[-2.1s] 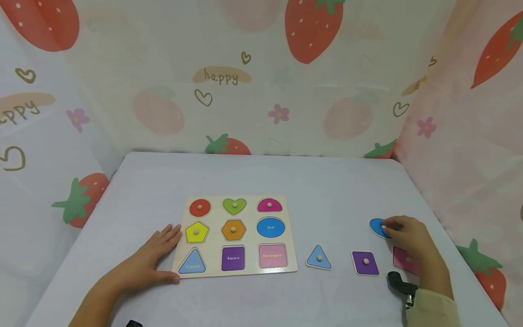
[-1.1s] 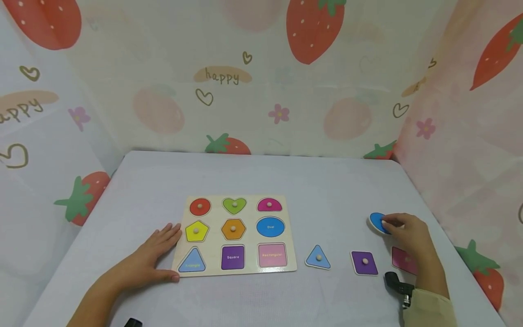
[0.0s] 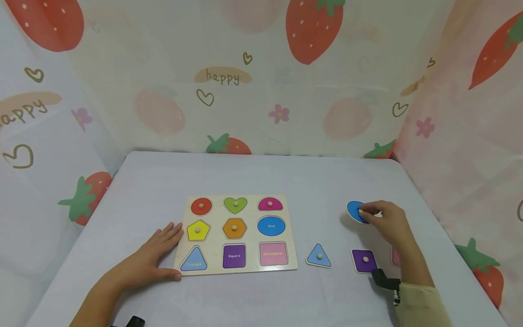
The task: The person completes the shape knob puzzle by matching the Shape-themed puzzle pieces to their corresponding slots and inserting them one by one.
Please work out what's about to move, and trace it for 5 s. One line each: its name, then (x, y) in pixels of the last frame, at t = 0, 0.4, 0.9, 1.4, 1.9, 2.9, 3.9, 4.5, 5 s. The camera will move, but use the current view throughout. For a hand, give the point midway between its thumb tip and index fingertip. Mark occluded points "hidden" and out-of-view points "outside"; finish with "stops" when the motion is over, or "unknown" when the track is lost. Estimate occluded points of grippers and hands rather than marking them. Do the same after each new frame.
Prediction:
blue oval puzzle piece: (360, 212) (350, 211) (333, 209) (319, 207) (302, 208) (280, 216) (272, 223) stops
right hand: (350, 207) (341, 207) (326, 205) (311, 203) (296, 204) (276, 211) (267, 218) stops

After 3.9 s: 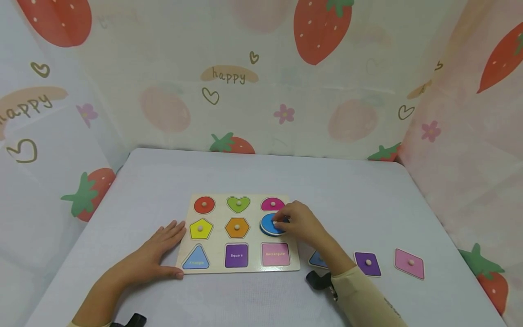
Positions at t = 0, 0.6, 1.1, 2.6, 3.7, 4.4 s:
right hand: (270, 219) (268, 220) (268, 220) (268, 221) (287, 222) (306, 224)

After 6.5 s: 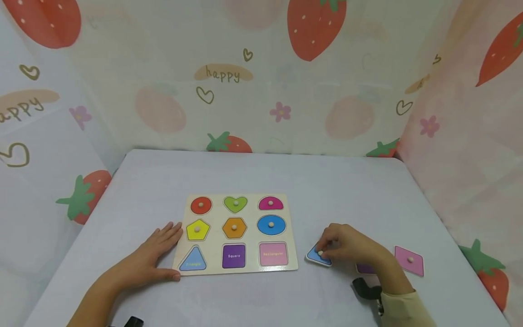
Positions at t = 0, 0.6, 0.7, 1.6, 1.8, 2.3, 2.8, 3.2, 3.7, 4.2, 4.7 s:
light blue triangle puzzle piece: (319, 256) (305, 249) (301, 248) (254, 240) (243, 241) (221, 242) (198, 246) (190, 251) (192, 257) stops
right hand: (312, 248) (297, 244) (294, 242) (251, 236) (241, 237) (220, 237) (199, 240) (191, 245) (192, 250) stops

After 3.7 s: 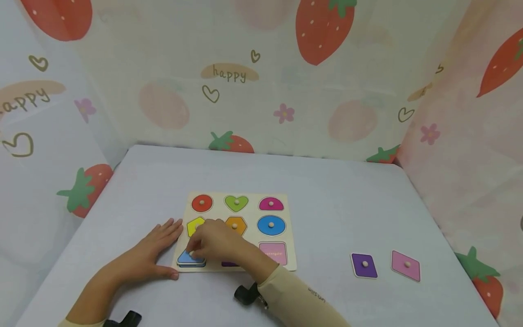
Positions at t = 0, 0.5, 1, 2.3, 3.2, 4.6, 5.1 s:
right hand: (191, 248) (192, 251) (192, 251) (228, 239) (290, 236) (349, 251) (354, 258)

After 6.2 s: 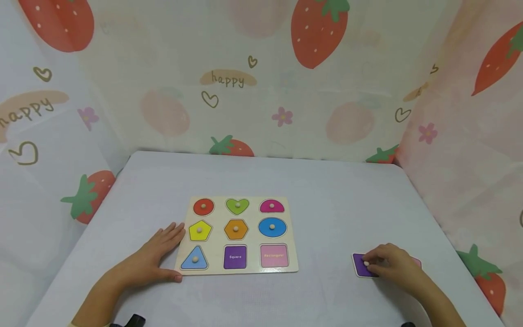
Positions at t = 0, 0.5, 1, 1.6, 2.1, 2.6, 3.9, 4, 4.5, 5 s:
purple square puzzle piece: (365, 264) (358, 257) (338, 245) (313, 238) (288, 238) (267, 237) (236, 252) (235, 254) stops
right hand: (355, 257) (348, 249) (331, 239) (306, 232) (284, 232) (262, 232) (234, 246) (233, 247) (233, 250) (233, 251)

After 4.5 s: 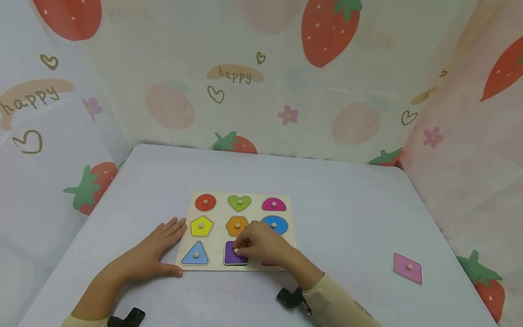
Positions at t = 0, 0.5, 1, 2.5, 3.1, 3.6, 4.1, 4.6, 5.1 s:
right hand: (234, 246) (234, 248) (234, 247) (279, 226) (321, 224) (351, 229) (378, 239) (393, 246) (389, 256)

